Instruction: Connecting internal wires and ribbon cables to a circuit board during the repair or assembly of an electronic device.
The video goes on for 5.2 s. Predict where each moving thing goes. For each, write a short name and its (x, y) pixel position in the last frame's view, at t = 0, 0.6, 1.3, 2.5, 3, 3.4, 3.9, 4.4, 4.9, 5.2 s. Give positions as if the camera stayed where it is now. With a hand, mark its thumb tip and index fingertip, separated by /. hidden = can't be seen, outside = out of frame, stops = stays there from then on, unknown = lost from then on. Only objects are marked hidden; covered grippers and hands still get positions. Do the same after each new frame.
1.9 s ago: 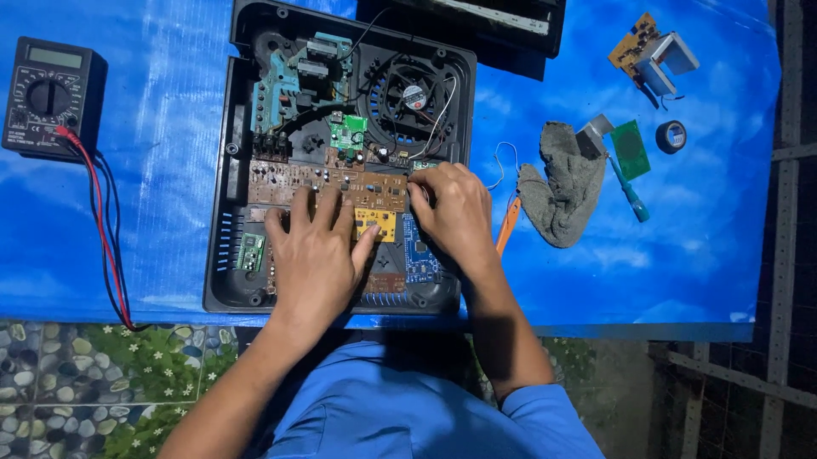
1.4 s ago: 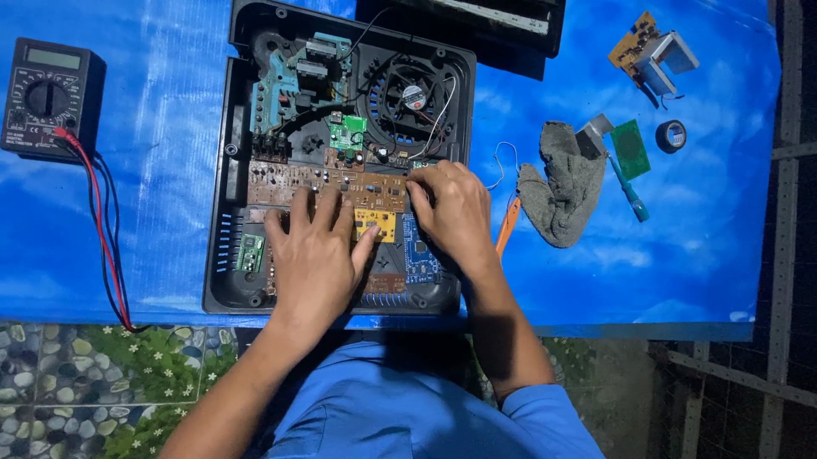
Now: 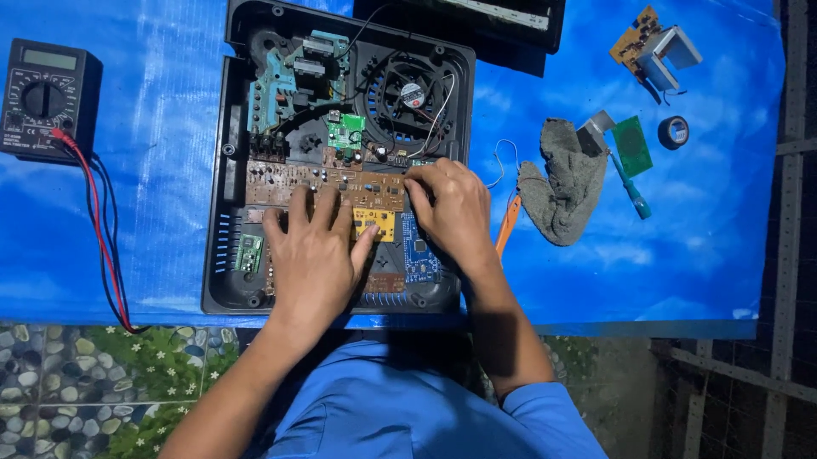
short thin jumper wire: hidden hidden hidden (384, 241) (430, 238) (413, 228) (399, 235) (425, 226) hidden hidden
left hand: (378, 222)/(349, 206) (376, 221)/(348, 206) (377, 223)/(349, 205) (381, 252)/(381, 238) (323, 235)/(329, 227) (382, 247)/(378, 205) (383, 248)/(386, 228) (336, 233)/(342, 218) (350, 204)/(334, 157) (369, 204)/(355, 170)
right hand: (414, 182)/(410, 178) (411, 181)/(410, 178) (410, 182)/(408, 179) (398, 252)/(393, 241) (437, 245)/(433, 236) (429, 241)/(425, 231) (415, 246)/(413, 238) (436, 235)/(432, 231) (427, 157)/(430, 152) (418, 157)/(420, 156)

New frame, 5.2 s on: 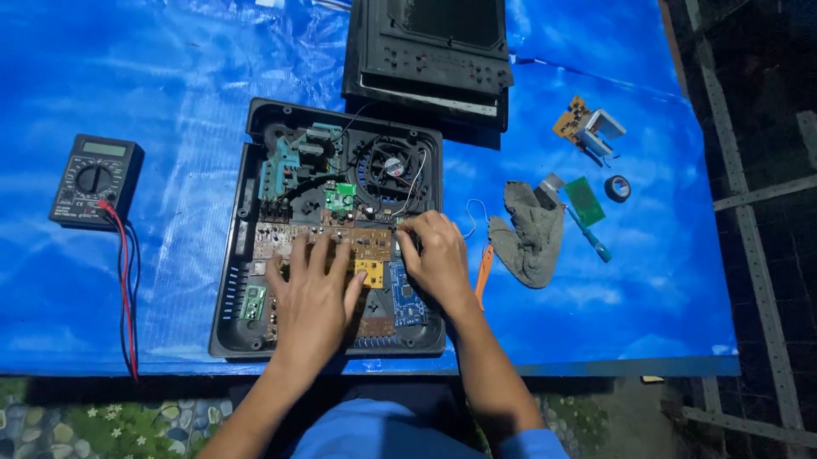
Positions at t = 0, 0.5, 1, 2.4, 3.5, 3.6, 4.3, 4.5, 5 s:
left hand: (360, 274)/(347, 246) (365, 272)/(342, 253) (367, 271)/(342, 253) (370, 270)/(343, 254) (370, 271)/(344, 256) (373, 270)/(345, 257) (371, 271)/(345, 258) (369, 272)/(346, 249) (380, 267)/(374, 240)
right hand: (400, 232)/(402, 231) (400, 234)/(401, 232) (399, 233)/(401, 233) (399, 234)/(401, 233) (399, 235)/(399, 235) (398, 234)/(398, 233) (397, 236)/(397, 236) (402, 241)/(401, 237) (401, 262)/(396, 257)

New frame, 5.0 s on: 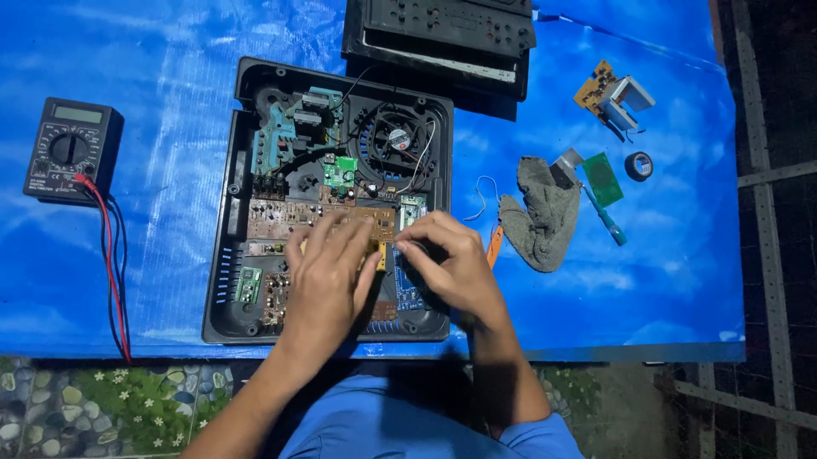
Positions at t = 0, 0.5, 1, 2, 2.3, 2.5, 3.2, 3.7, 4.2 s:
short thin jumper wire: (389, 242) (389, 256) (402, 246) (396, 251) hidden hidden hidden (385, 212) (371, 201)
left hand: (379, 252)/(374, 223) (375, 268)/(378, 250) (349, 249)/(355, 237) (329, 255)/(330, 243) (340, 255)/(335, 225) (353, 252)/(335, 214) (368, 251)/(342, 225) (368, 249)/(343, 228) (368, 248)/(344, 233)
right hand: (401, 247)/(397, 242) (399, 266)/(396, 255) (411, 257)/(407, 252) (404, 264)/(403, 263) (413, 223)/(412, 220) (408, 213)/(410, 209) (400, 208)/(402, 207) (392, 210)/(392, 208) (381, 202)/(379, 199)

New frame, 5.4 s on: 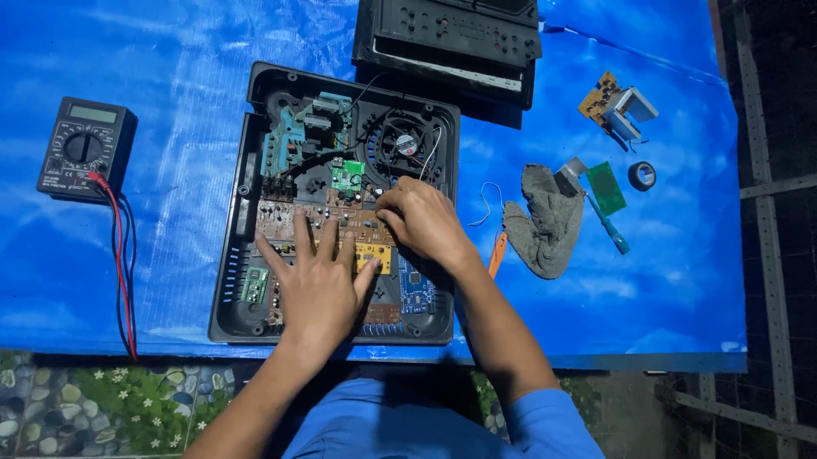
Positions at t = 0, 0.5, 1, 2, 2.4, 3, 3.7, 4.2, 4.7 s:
left hand: (376, 259)/(352, 244) (376, 258)/(351, 242) (376, 260)/(352, 243) (363, 264)/(346, 235) (330, 273)/(307, 236) (309, 280)/(295, 252) (327, 282)/(315, 256) (367, 279)/(364, 256) (387, 277)/(389, 263)
right hand: (386, 214)/(382, 210) (385, 215)/(380, 211) (383, 216)/(379, 213) (415, 209)/(411, 195) (414, 262)/(422, 243) (413, 256)/(418, 247) (406, 244)/(409, 236) (405, 236)/(400, 212) (397, 234)/(394, 207)

